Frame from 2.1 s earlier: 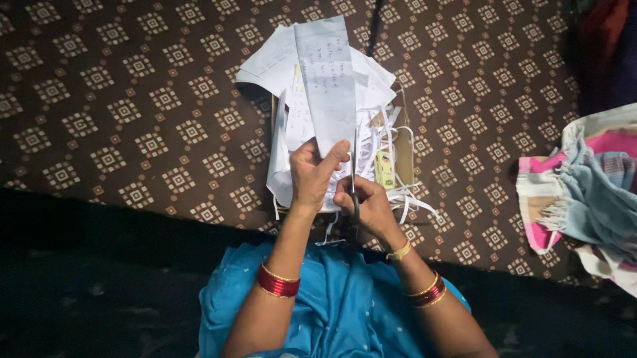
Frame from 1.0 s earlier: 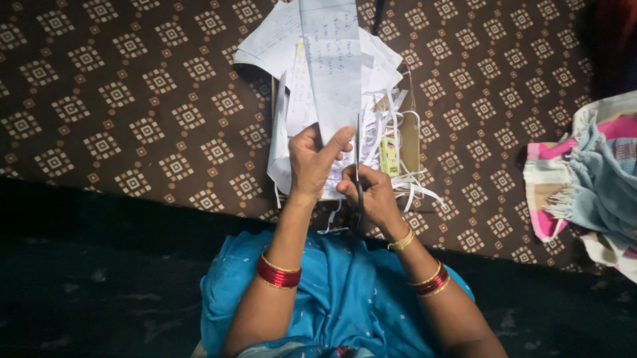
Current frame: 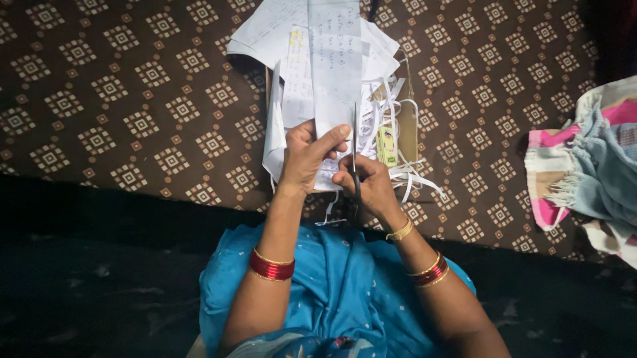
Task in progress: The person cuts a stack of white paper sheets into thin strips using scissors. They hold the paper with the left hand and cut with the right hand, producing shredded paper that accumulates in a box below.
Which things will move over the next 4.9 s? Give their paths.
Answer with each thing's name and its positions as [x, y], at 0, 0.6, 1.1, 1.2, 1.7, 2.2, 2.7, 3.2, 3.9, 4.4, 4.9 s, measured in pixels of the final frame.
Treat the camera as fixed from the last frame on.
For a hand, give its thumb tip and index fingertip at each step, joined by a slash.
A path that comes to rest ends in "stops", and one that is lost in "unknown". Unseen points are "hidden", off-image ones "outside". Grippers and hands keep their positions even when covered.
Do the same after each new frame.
folded white paper with handwriting: [335, 66] [339, 70] [330, 81] [324, 83] [324, 85] [336, 90] [334, 92] [343, 100] [345, 101] stops
left hand: [344, 130]/[344, 130] [345, 134]/[345, 132] [338, 128]/[343, 124] [337, 123]/[340, 117] [336, 123]/[339, 122] [343, 130]/[346, 131] [342, 129]/[345, 132] [347, 136]/[349, 133] [349, 139]/[350, 136] stops

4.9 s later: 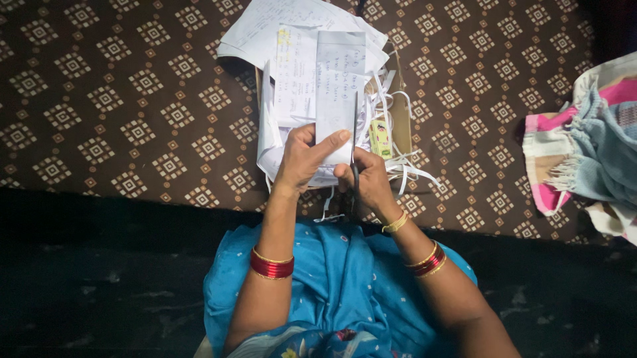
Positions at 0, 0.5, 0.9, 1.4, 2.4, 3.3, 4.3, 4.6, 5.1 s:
folded white paper with handwriting: [338, 97] [345, 101] [348, 106] [350, 110] [333, 127] [334, 128] [337, 133] [339, 135] [340, 139]
left hand: [343, 136]/[345, 135] [346, 142]/[349, 143] [347, 146]/[350, 145] [349, 148]/[353, 148] [337, 126]/[340, 126] [339, 128]/[343, 127] [343, 134]/[347, 133] [345, 136]/[348, 134] [348, 140]/[351, 139]
right hand: [336, 168]/[334, 162] [345, 166]/[338, 161] [348, 165]/[340, 157] [349, 165]/[341, 159] [333, 174]/[331, 158] [331, 172]/[332, 153] [336, 168]/[335, 154] [337, 167]/[337, 153] [345, 162]/[341, 146]

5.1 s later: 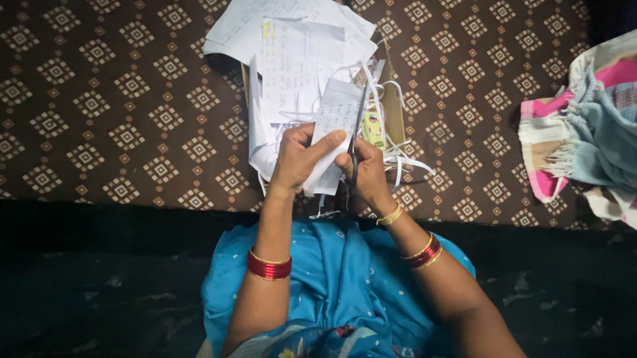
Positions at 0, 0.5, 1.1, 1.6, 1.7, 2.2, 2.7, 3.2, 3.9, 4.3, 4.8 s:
folded white paper with handwriting: [331, 135] [334, 137] [327, 136] [319, 132] [317, 131] [366, 88] [358, 84] [351, 79] [285, 60] [265, 58] [276, 59]
black-handled scissors: [354, 142] [354, 143] [354, 143] [377, 129] [369, 130] [396, 123] [385, 124] [381, 126] [343, 149] [333, 151] [334, 152]
left hand: [339, 137]/[343, 135] [340, 137]/[343, 138] [334, 130]/[337, 131] [326, 125]/[329, 123] [325, 124]/[328, 122] [343, 144]/[340, 140] [332, 131]/[337, 133] [335, 137]/[340, 138] [313, 117]/[315, 113] [304, 112]/[305, 109] [310, 114]/[311, 112]
right hand: [337, 159]/[334, 142] [335, 158]/[335, 143] [333, 152]/[337, 151] [340, 145]/[350, 134] [333, 154]/[340, 140] [354, 129]/[367, 121] [345, 142]/[356, 129] [345, 142]/[356, 129] [321, 174]/[330, 162] [318, 182]/[327, 169] [317, 181]/[326, 170]

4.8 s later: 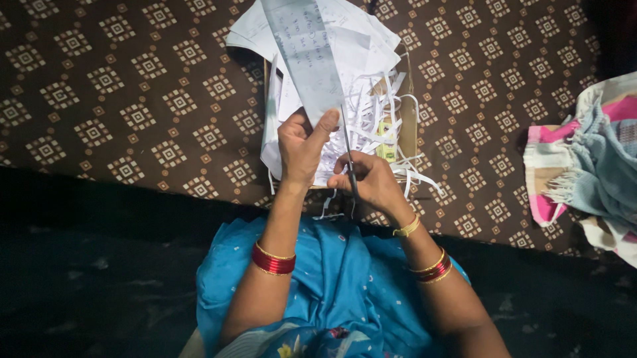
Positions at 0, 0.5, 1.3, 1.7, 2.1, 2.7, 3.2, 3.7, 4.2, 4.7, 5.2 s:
folded white paper with handwriting: [307, 58] [315, 64] [315, 62] [315, 63] [321, 64] [327, 64] [328, 65] [338, 70] [338, 72] [318, 87] [321, 93]
left hand: [334, 115]/[334, 114] [337, 118]/[336, 114] [339, 120]/[339, 117] [339, 120]/[338, 119] [340, 124]/[339, 121] [341, 127]/[342, 125] [342, 127]/[342, 126] [346, 134]/[348, 133] [347, 134]/[348, 133] [328, 114]/[330, 103] [335, 121]/[337, 115]
right hand: [331, 184]/[339, 173] [330, 182]/[339, 175] [331, 180]/[341, 177] [332, 180]/[343, 178] [333, 181]/[342, 175] [334, 178]/[345, 175] [335, 178]/[344, 172] [338, 175]/[340, 159] [337, 174]/[345, 168] [331, 181]/[348, 177] [331, 184]/[338, 172]

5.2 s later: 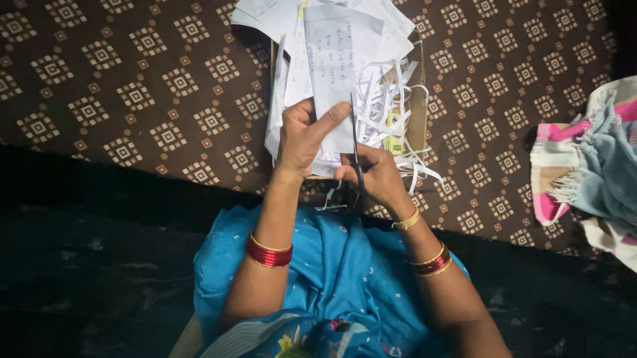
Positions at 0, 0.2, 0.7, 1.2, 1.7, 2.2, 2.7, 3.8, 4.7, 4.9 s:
folded white paper with handwriting: [331, 79] [332, 79] [334, 80] [338, 82] [339, 83] [348, 90] [347, 91] [352, 98] [346, 114] [347, 114]
left hand: [344, 109]/[347, 103] [345, 110]/[348, 103] [347, 110]/[349, 102] [350, 111]/[351, 106] [351, 113]/[352, 106] [355, 120]/[357, 112] [355, 121]/[357, 114] [358, 127]/[359, 123] [347, 105]/[351, 109] [350, 105]/[352, 110]
right hand: [335, 174]/[343, 163] [335, 172]/[343, 162] [335, 172]/[343, 161] [339, 170]/[345, 166] [339, 167]/[340, 160] [344, 164]/[349, 165] [340, 163]/[342, 155] [342, 162]/[343, 156] [336, 171]/[341, 155] [336, 167]/[340, 152]

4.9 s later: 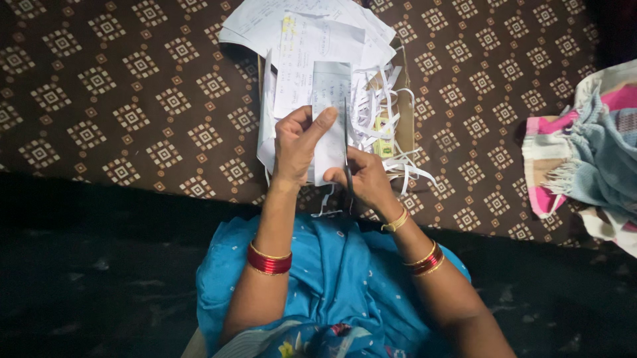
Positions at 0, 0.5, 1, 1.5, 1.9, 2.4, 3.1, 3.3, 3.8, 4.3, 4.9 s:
folded white paper with handwriting: [330, 122] [330, 123] [332, 124] [333, 124] [336, 129] [338, 133] [341, 135] [342, 135] [343, 137] [321, 119] [312, 116]
black-handled scissors: [346, 154] [346, 153] [347, 150] [348, 149] [351, 146] [353, 142] [358, 137] [357, 136] [359, 136] [383, 130] [361, 137]
left hand: [331, 113]/[334, 118] [331, 114]/[334, 118] [334, 117]/[337, 118] [335, 118]/[337, 121] [340, 121]/[341, 125] [341, 125]/[343, 126] [345, 128]/[346, 129] [346, 128]/[347, 128] [348, 130]/[349, 133] [321, 109]/[322, 114] [313, 105]/[317, 104]
right hand: [326, 174]/[329, 160] [327, 171]/[329, 158] [329, 169]/[329, 157] [329, 167]/[330, 157] [331, 162]/[332, 155] [334, 157]/[333, 152] [337, 150]/[336, 144] [336, 151]/[336, 146] [339, 148]/[338, 139] [354, 138]/[356, 143] [327, 155]/[338, 140]

